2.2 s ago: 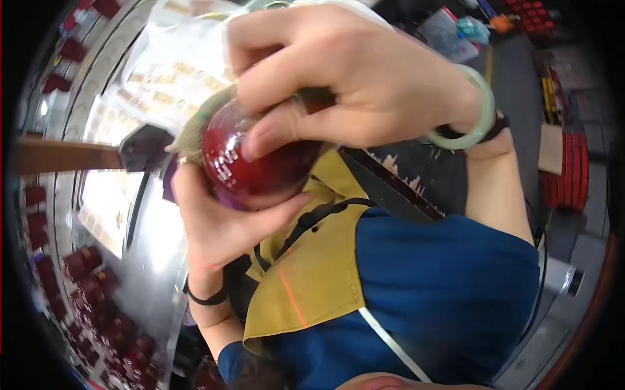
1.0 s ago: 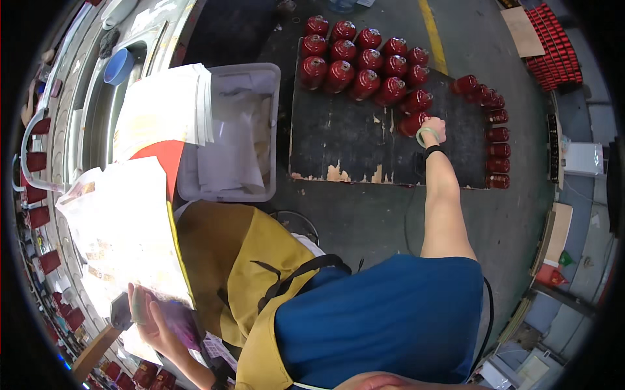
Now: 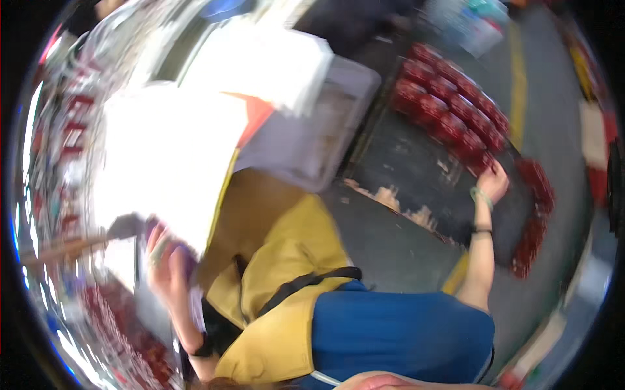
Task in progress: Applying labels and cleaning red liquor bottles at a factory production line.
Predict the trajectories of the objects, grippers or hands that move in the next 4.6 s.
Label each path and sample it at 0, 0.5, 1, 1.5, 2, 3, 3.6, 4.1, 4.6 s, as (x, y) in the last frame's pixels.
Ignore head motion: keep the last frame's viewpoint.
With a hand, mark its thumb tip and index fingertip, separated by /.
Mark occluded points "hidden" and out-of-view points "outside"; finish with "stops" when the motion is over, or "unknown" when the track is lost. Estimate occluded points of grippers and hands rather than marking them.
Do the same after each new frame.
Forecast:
red liquor bottle: hidden (112, 304) (115, 301) (125, 294) (159, 243) (152, 241) (158, 235) stops
thin gold decal strip: hidden hidden hidden hidden hidden hidden (190, 177) (175, 263) (182, 257)
left hand: (175, 253)/(168, 235) (122, 266)/(114, 263) (114, 292)/(115, 320) (129, 297)/(129, 288) (151, 246)/(160, 235) (177, 255)/(148, 245) (186, 256)/(155, 249) (181, 272)/(159, 255) (179, 263)/(162, 254)
right hand: (490, 167)/(493, 162) (365, 93)/(356, 84) (210, 119)/(196, 119) (163, 240)/(141, 230) (183, 274)/(144, 222) (283, 39)/(303, 30) (191, 169)/(196, 168) (176, 258)/(179, 253) (181, 252)/(187, 247)

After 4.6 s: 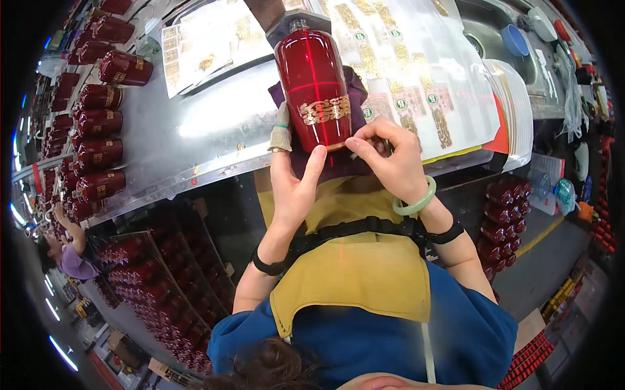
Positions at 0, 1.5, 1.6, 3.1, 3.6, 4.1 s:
left hand: (320, 147)/(286, 109) (320, 149)/(285, 109) (319, 149)/(286, 108) (316, 151)/(316, 141) (314, 147)/(307, 144) (319, 145)/(309, 135)

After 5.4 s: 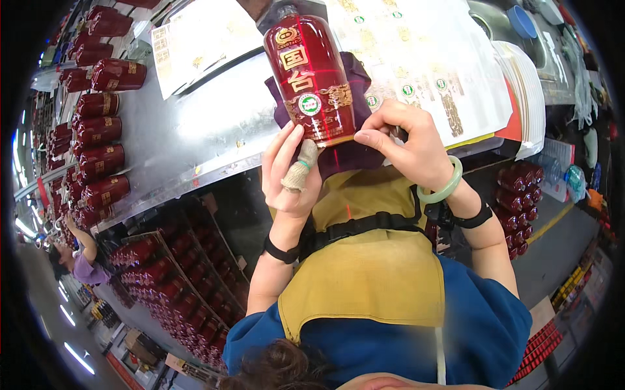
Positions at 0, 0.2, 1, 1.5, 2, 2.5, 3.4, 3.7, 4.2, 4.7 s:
left hand: (315, 139)/(301, 128) (317, 141)/(309, 131) (326, 141)/(318, 130) (317, 143)/(306, 130) (312, 140)/(301, 129) (316, 138)/(301, 122) (311, 143)/(302, 132) (322, 141)/(317, 133) (316, 141)/(306, 130) (317, 142)/(308, 130)

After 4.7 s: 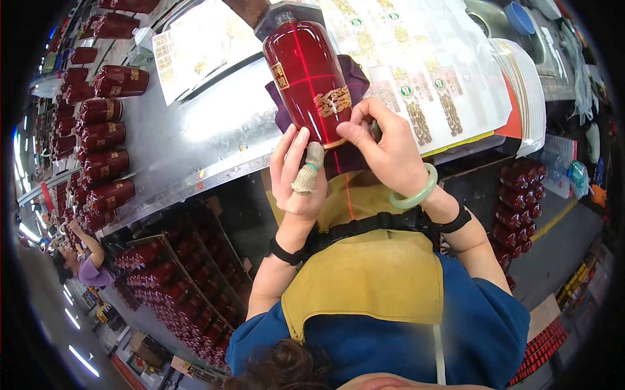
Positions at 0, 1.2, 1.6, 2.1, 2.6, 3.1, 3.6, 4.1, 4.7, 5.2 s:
dark flat squeegee: (375, 131) (374, 132) (377, 131) (379, 127) (381, 136) (356, 157) (358, 156) (357, 156) (354, 156) (377, 144)
left hand: (317, 145)/(307, 133) (316, 145)/(304, 133) (316, 145)/(306, 134) (315, 145)/(305, 134) (342, 142)/(323, 126) (323, 136)/(311, 106) (310, 140)/(303, 115) (314, 141)/(314, 116) (320, 136)/(301, 105) (312, 142)/(285, 111)
right hand: (333, 134)/(355, 129) (335, 138)/(353, 133) (337, 140)/(351, 131) (339, 135)/(352, 130) (385, 115)/(377, 106) (354, 135)/(356, 129) (357, 131)/(357, 126) (356, 130)/(356, 125) (362, 130)/(363, 126) (368, 123)/(372, 121)

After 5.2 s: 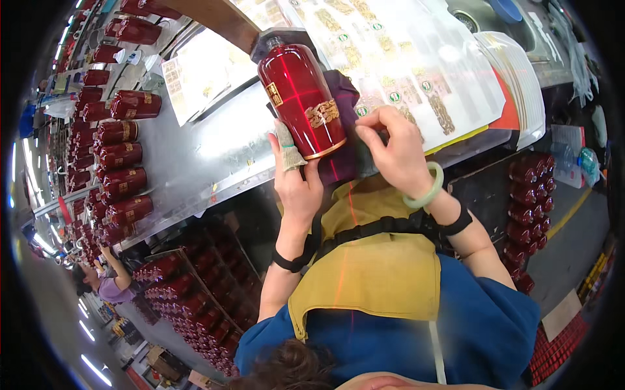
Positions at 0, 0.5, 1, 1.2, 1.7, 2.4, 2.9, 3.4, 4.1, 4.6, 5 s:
red liquor bottle: (302, 100) (304, 101) (303, 103) (303, 103) (303, 103) (511, 215) (481, 266) (495, 281) (521, 261) (529, 258) hidden
dark flat squeegee: (369, 151) (373, 147) (382, 131) (393, 129) hidden hidden hidden hidden hidden hidden hidden
left hand: (312, 154)/(284, 128) (323, 153)/(296, 123) (256, 85)/(251, 68) (252, 87)/(249, 72) (300, 78)/(289, 77) (470, 233)/(485, 84) (441, 118)/(460, 90) (354, 54)/(359, 33) (314, 72)/(322, 53) (318, 111)/(329, 92) (177, 78)/(163, 71)
right hand: (359, 132)/(363, 130) (365, 127)/(366, 125) (386, 111)/(378, 114) (364, 133)/(370, 119) (312, 53)/(312, 51) (515, 227)/(520, 217) (484, 274)/(483, 274) (499, 288)/(498, 288) (524, 267)/(523, 266) (534, 262)/(539, 260) (534, 187)/(539, 179)

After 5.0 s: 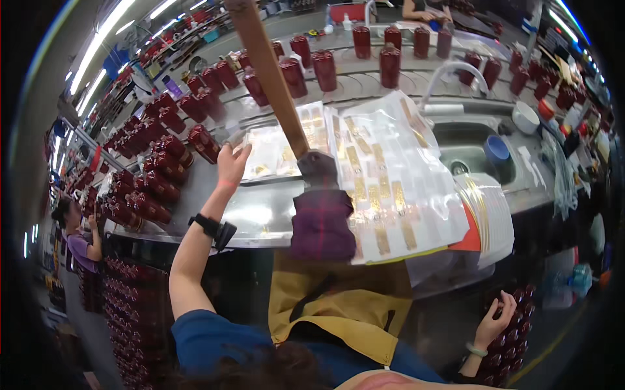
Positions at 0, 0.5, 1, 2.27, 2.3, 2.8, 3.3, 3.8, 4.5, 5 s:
red liquor bottle: (204, 143) (203, 144) (204, 181) (326, 203) (325, 203) (318, 203) (318, 203) (318, 203) (320, 202) (324, 202)
thin gold decal strip: hidden hidden hidden hidden hidden hidden hidden (492, 207) (474, 181) (376, 211)
left hand: (250, 146)/(243, 134) (212, 137)/(195, 141) (188, 175)/(200, 165) (313, 209)/(305, 184) (311, 210)/(302, 185) (328, 231)/(305, 188) (327, 238)/(302, 191) (327, 251)/(301, 197) (320, 238)/(304, 199) (320, 239)/(317, 208)
right hand: (498, 302)/(503, 294) (465, 224)/(465, 215) (356, 219)/(356, 200) (328, 240)/(338, 194) (327, 240)/(337, 195) (480, 193)/(487, 202) (487, 193)/(495, 204) (495, 204)/(502, 207) (481, 187)/(480, 188) (385, 216)/(389, 217)

